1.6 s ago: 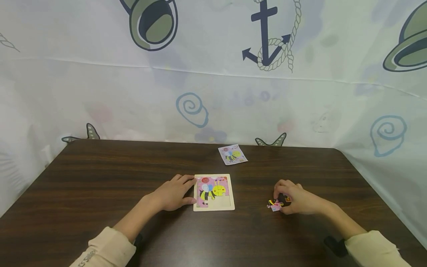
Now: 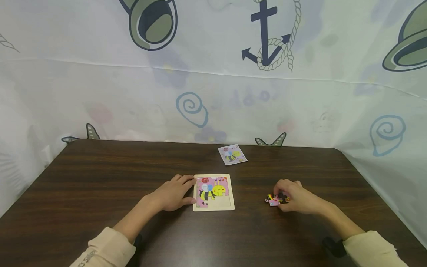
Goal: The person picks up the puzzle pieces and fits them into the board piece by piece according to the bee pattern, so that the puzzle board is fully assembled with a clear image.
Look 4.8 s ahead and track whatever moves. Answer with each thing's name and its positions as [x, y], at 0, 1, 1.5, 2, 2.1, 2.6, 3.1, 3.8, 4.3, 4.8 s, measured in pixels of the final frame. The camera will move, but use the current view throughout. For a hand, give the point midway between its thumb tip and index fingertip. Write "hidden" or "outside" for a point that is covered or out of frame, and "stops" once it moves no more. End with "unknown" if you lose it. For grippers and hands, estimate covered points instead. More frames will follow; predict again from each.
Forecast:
pink jigsaw piece with bee stripes and legs: [273, 200] [257, 197] [241, 197] [224, 199] [221, 199] [213, 201] stops
right hand: [271, 201] [255, 198] [238, 197] [223, 199] [220, 200] [213, 202] stops

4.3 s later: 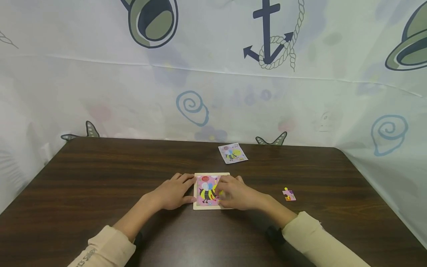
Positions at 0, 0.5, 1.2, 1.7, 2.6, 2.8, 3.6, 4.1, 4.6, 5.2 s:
pink corner jigsaw piece with orange and yellow patches: [289, 195] [289, 195] [289, 195] [289, 195] [289, 195] [289, 196] [289, 196] [289, 196] [287, 196] [273, 195]
right hand: [213, 200] [213, 201] [216, 200] [236, 194] [284, 194] [284, 196] [285, 198] [286, 198] [285, 197] [271, 197]

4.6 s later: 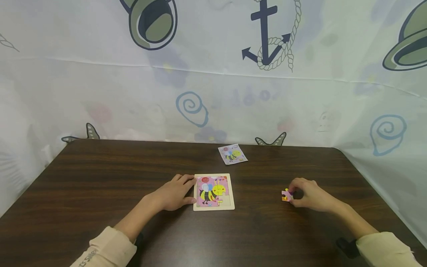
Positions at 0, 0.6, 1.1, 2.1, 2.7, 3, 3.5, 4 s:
pink corner jigsaw piece with orange and yellow patches: [287, 196] [273, 195] [256, 195] [227, 200] [224, 200] [224, 200] [223, 200] hidden
right hand: [284, 197] [271, 197] [253, 197] [225, 201] [222, 202] stops

